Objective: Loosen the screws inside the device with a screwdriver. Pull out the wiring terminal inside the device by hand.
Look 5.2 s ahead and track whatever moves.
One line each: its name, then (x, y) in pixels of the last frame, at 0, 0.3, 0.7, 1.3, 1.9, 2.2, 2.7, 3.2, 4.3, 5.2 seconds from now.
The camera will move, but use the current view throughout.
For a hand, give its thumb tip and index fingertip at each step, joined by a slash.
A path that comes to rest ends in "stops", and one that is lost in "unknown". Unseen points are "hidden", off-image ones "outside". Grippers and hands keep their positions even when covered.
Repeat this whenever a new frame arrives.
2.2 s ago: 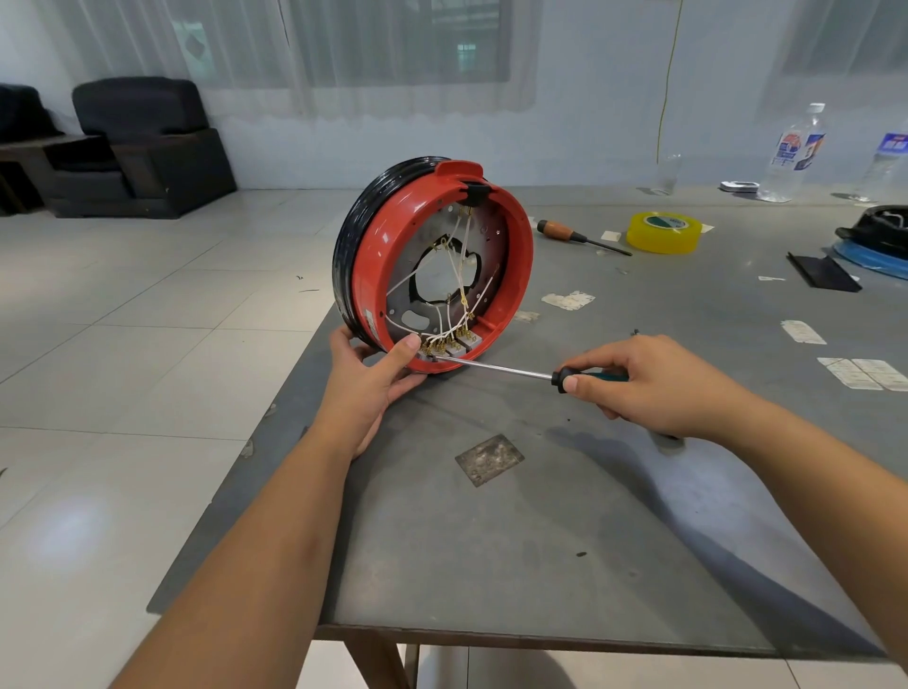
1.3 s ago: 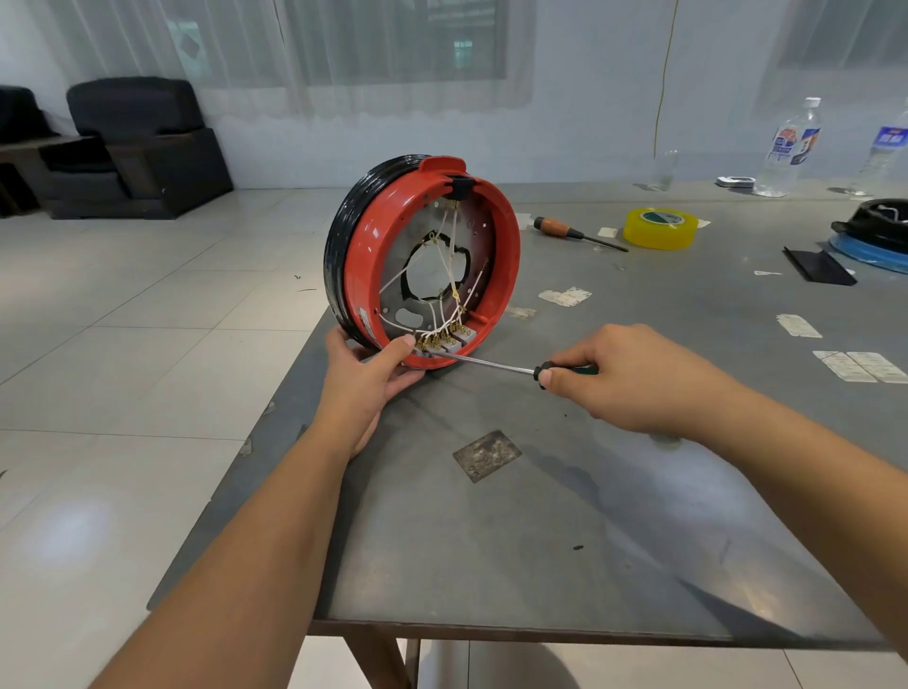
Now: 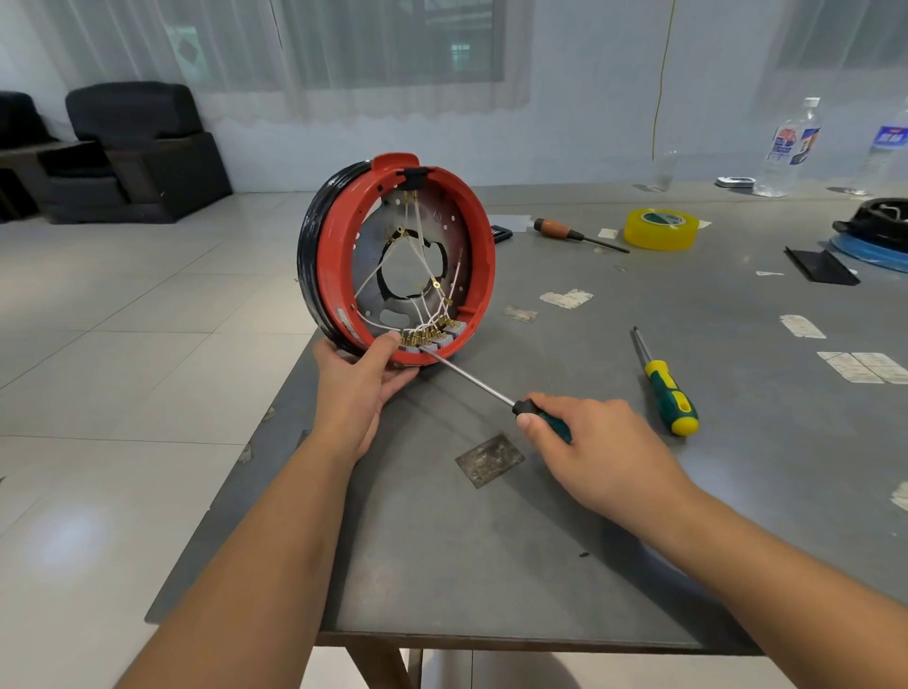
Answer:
round red and black appliance housing: (397, 260) (399, 260) (409, 261) (406, 260) (403, 257) (385, 253) (376, 254) (375, 254) (429, 266) (457, 273)
teal-handled screwdriver: (522, 408) (525, 408) (532, 411) (537, 412) (534, 412) (520, 411) (511, 411) (513, 409) (536, 430) (526, 430)
left hand: (396, 334)/(362, 328) (393, 332)/(363, 328) (392, 332)/(370, 329) (388, 332)/(369, 329) (383, 326)/(377, 333) (373, 321)/(368, 327) (369, 320)/(361, 325) (370, 320)/(363, 324) (391, 315)/(385, 330) (407, 323)/(395, 329)
right hand: (526, 409)/(531, 410) (529, 407)/(522, 404) (539, 408)/(526, 402) (543, 411)/(530, 404) (539, 417)/(530, 406) (525, 418)/(521, 399) (519, 407)/(500, 406) (523, 396)/(501, 403) (541, 441)/(543, 410) (441, 338)/(427, 334)

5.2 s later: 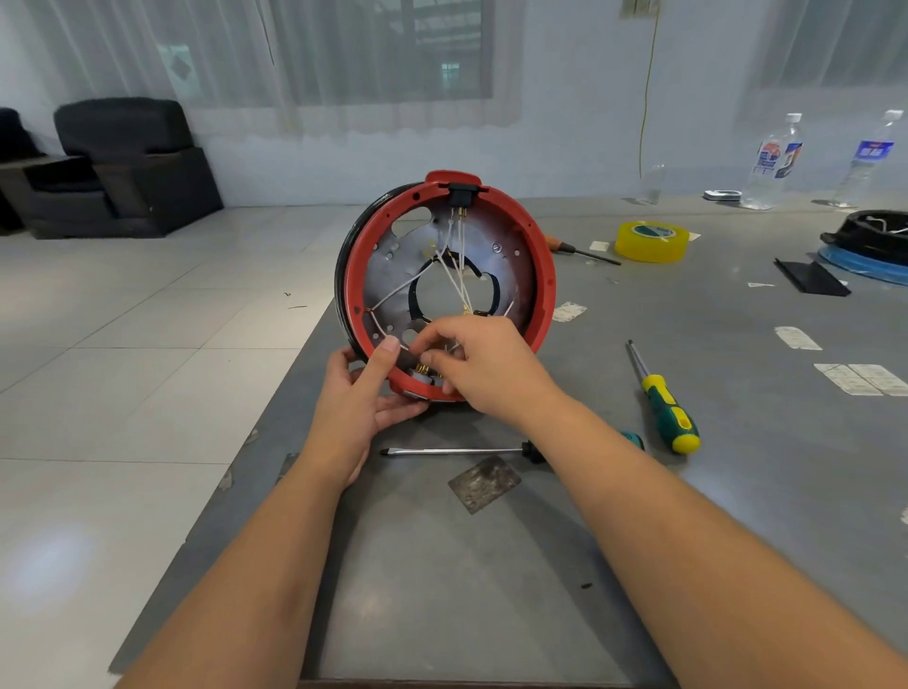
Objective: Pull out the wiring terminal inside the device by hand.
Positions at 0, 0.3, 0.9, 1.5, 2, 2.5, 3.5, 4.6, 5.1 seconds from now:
round red and black appliance housing: (447, 287) (445, 286) (446, 287) (437, 286) (433, 286) (431, 283) (426, 283) (432, 285) (454, 270)
branched white wire with brass terminals: hidden hidden hidden (502, 343) (710, 299) (642, 298) (570, 297) (627, 288) (627, 288)
right hand: (431, 355)/(416, 350) (430, 352)/(420, 342) (439, 340)/(426, 329) (490, 364)/(472, 304) (589, 335)/(569, 320) (571, 326)/(541, 327) (546, 334)/(568, 324) (522, 308)/(509, 301) (523, 341)/(527, 323)

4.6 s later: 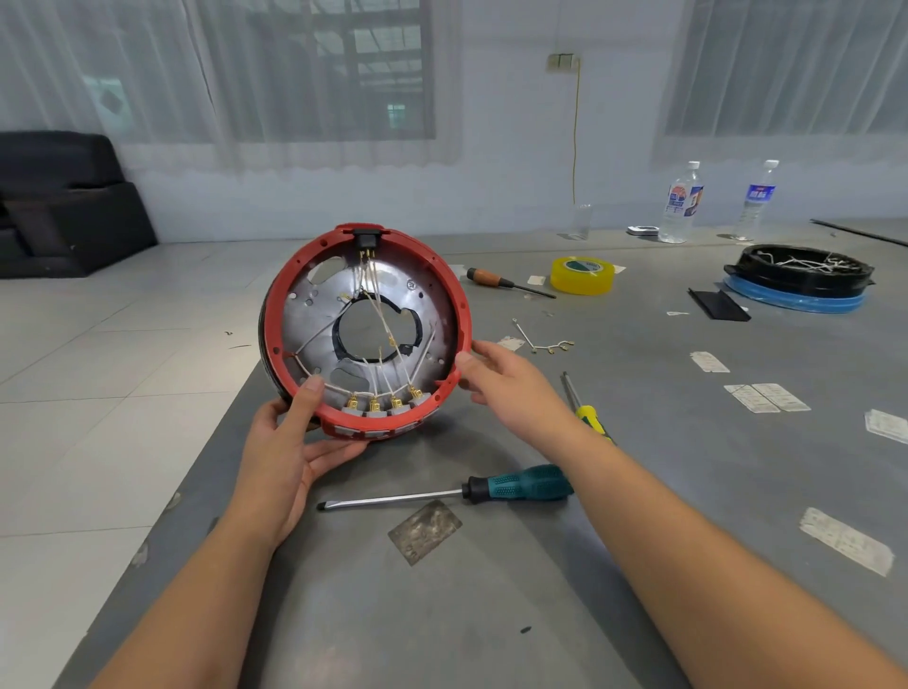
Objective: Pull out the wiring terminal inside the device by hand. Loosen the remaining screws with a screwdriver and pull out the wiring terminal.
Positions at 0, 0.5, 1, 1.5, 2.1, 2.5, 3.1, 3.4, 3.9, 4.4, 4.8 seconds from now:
round red and black appliance housing: (366, 331) (388, 315) (384, 314) (360, 320) (353, 320) (347, 319) (348, 329) (354, 329) (363, 330) (344, 328) (295, 327)
teal-handled screwdriver: (463, 492) (463, 492) (463, 492) (464, 491) (440, 415) (448, 412) (515, 359) (499, 367) (498, 367) (474, 372) (454, 380)
left hand: (321, 379)/(314, 389) (338, 379)/(314, 376) (395, 421)/(327, 361) (367, 419)/(320, 392) (366, 417)/(317, 393) (358, 415)/(313, 392) (352, 424)/(319, 390) (355, 426)/(315, 386) (357, 426)/(314, 382) (350, 422)/(296, 384) (323, 409)/(270, 391)
right hand: (455, 351)/(444, 344) (460, 381)/(464, 363) (445, 388)/(451, 374) (498, 516)/(487, 477) (453, 385)/(474, 367) (457, 384)/(515, 332) (534, 341)/(592, 305) (519, 348)/(573, 310) (517, 346)/(571, 306) (482, 352)/(552, 313) (469, 363)/(532, 333)

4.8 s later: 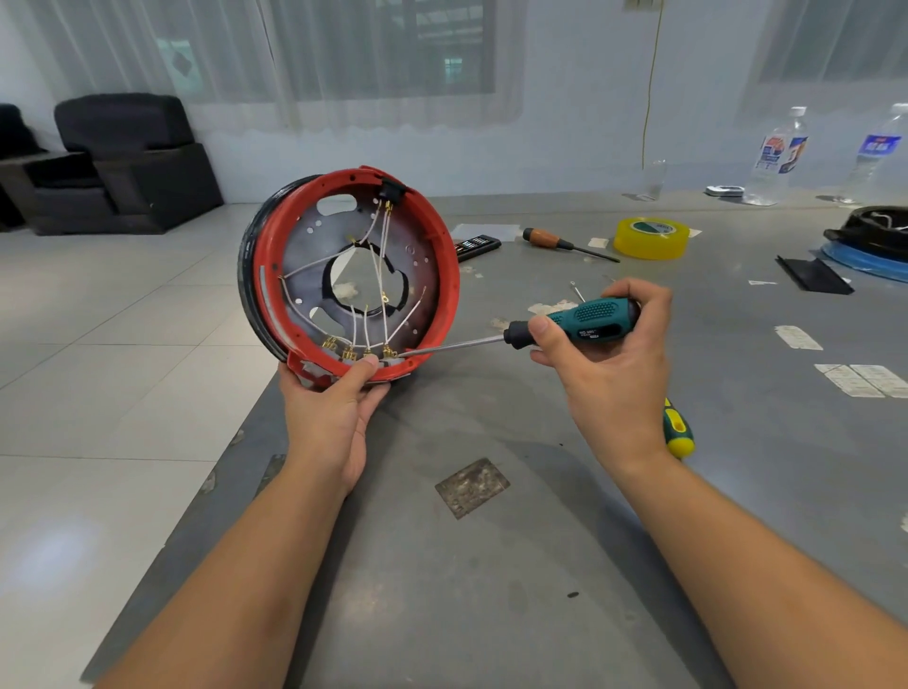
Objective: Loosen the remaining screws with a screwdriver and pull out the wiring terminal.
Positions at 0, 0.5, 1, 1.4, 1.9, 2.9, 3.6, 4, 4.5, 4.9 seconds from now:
round red and black appliance housing: (350, 277) (352, 279) (357, 278) (356, 278) (357, 278) (374, 274) (393, 282) (388, 281) (386, 280) (379, 280)
teal-handled screwdriver: (512, 335) (521, 355) (528, 382) (515, 394) (548, 373) (504, 441) stops
short white wire with brass terminal: hidden hidden hidden hidden (415, 325) (415, 325) (430, 337) (419, 344) (439, 328) (544, 304)
left hand: (375, 361)/(326, 340) (374, 358)/(322, 341) (378, 357)/(321, 338) (377, 359)/(330, 342) (377, 361)/(331, 342) (388, 363)/(346, 336) (400, 370)/(351, 343) (397, 367)/(348, 341) stops
right hand: (530, 317)/(603, 287) (546, 359)/(602, 335) (551, 397)/(540, 376) (533, 414)/(518, 399) (574, 387)/(558, 387) (531, 448)/(507, 428) (439, 327)/(429, 325) (422, 334)/(415, 335) (433, 340)/(432, 343) (551, 344)/(554, 329)

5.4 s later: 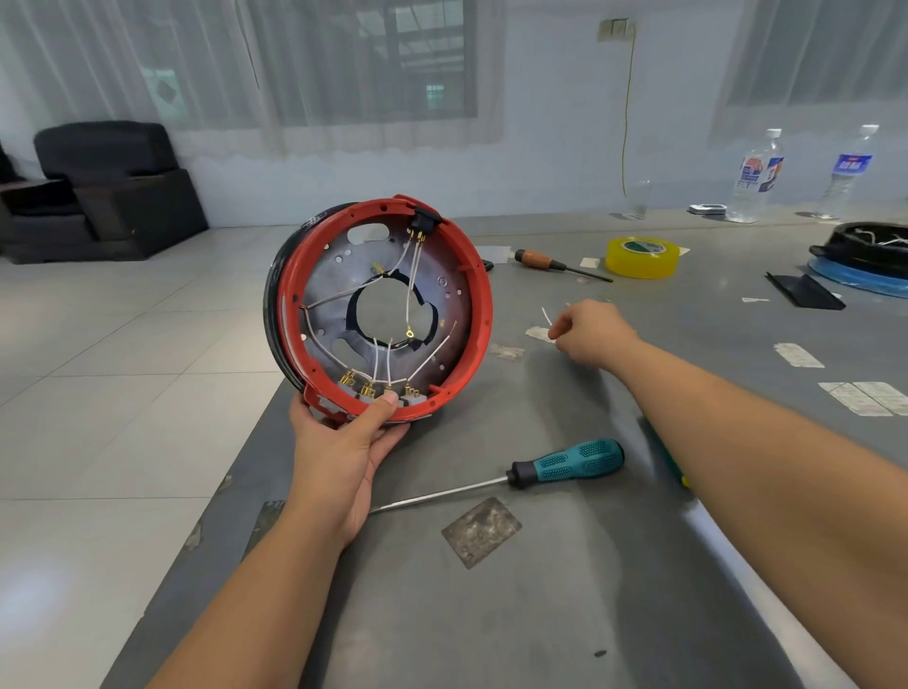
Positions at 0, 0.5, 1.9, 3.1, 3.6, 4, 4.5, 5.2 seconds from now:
round red and black appliance housing: (379, 310) (380, 310) (418, 310) (399, 308) (395, 305) (397, 307) (414, 310) (371, 307)
teal-handled screwdriver: (508, 477) (508, 477) (508, 477) (493, 424) (519, 397) (590, 345) (564, 358) (542, 368)
left hand: (392, 400)/(343, 373) (392, 399)/(344, 371) (403, 402)/(365, 376) (393, 395)/(355, 378) (390, 395)/(346, 374) (388, 396)/(343, 369) (398, 403)/(344, 364) (374, 396)/(331, 373)
right hand: (563, 335)/(550, 337) (553, 342)/(546, 339) (500, 369)/(499, 372) (514, 396)/(534, 366) (532, 376)/(588, 327) (614, 323)/(687, 288) (575, 333)/(652, 291) (562, 350)/(637, 318)

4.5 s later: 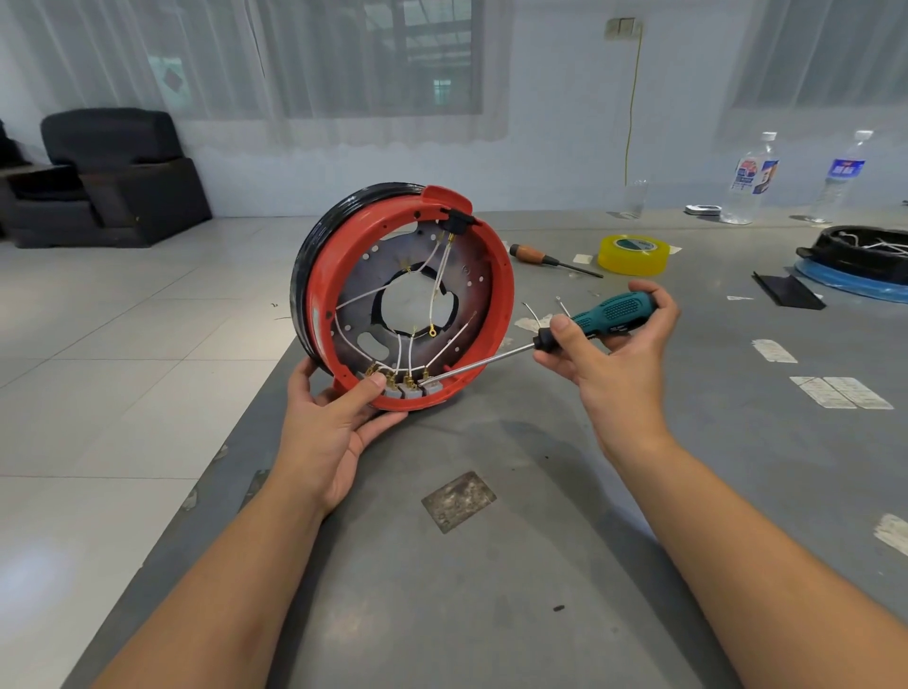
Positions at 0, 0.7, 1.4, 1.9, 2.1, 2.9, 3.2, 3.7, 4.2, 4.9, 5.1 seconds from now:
round red and black appliance housing: (403, 296) (363, 292) (332, 286) (312, 290) (315, 290) (337, 271) (356, 278) (383, 292) (389, 292) stops
teal-handled screwdriver: (541, 342) (519, 351) (508, 360) (497, 362) (501, 362) (480, 411) (471, 432) (473, 452) (451, 452) stops
left hand: (385, 381)/(336, 346) (363, 375)/(324, 354) (344, 366)/(309, 357) (337, 362)/(308, 358) (339, 363)/(309, 359) (353, 361)/(316, 349) (364, 366)/(328, 350) (376, 376)/(341, 356) stops
right hand: (552, 319)/(624, 281) (538, 334)/(609, 306) (537, 345)/(588, 333) (530, 351)/(561, 343) (535, 351)/(563, 343) (508, 381)/(539, 371) (500, 418)/(531, 396) (501, 451)/(510, 431) (432, 371)/(430, 365) (406, 357)/(405, 364) (408, 355)/(406, 363)

